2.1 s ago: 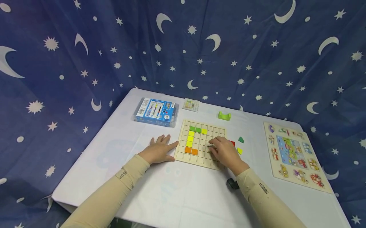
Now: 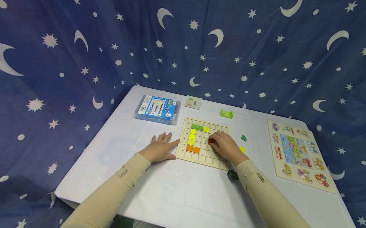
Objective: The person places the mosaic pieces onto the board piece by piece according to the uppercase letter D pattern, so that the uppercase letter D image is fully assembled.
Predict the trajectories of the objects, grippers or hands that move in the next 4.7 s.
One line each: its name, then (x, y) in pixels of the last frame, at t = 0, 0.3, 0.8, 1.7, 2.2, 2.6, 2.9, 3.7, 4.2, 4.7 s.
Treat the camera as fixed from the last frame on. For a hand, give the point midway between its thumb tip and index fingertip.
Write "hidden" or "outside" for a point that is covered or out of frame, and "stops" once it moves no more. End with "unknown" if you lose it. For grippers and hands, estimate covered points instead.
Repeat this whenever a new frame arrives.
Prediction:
yellow quarter-circle mosaic piece: (242, 149) (243, 149) (244, 148) (243, 147) (243, 147) (242, 146) (242, 147) (204, 150) stops
right hand: (209, 141) (227, 141) (243, 149) (242, 149) (243, 149) (240, 147) (240, 148) (203, 151) (201, 151) (225, 144)

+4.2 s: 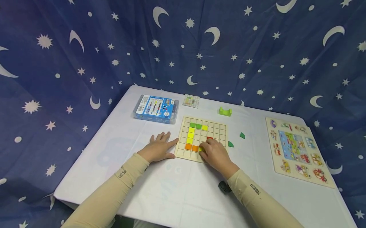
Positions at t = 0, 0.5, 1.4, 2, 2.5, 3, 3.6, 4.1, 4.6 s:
green quarter-circle mosaic piece: (230, 144) (231, 144) (232, 144) (232, 145) (214, 145) (209, 145) stops
right hand: (200, 149) (224, 142) (231, 145) (231, 145) (213, 145) (208, 146) (232, 136) (240, 137) (242, 138)

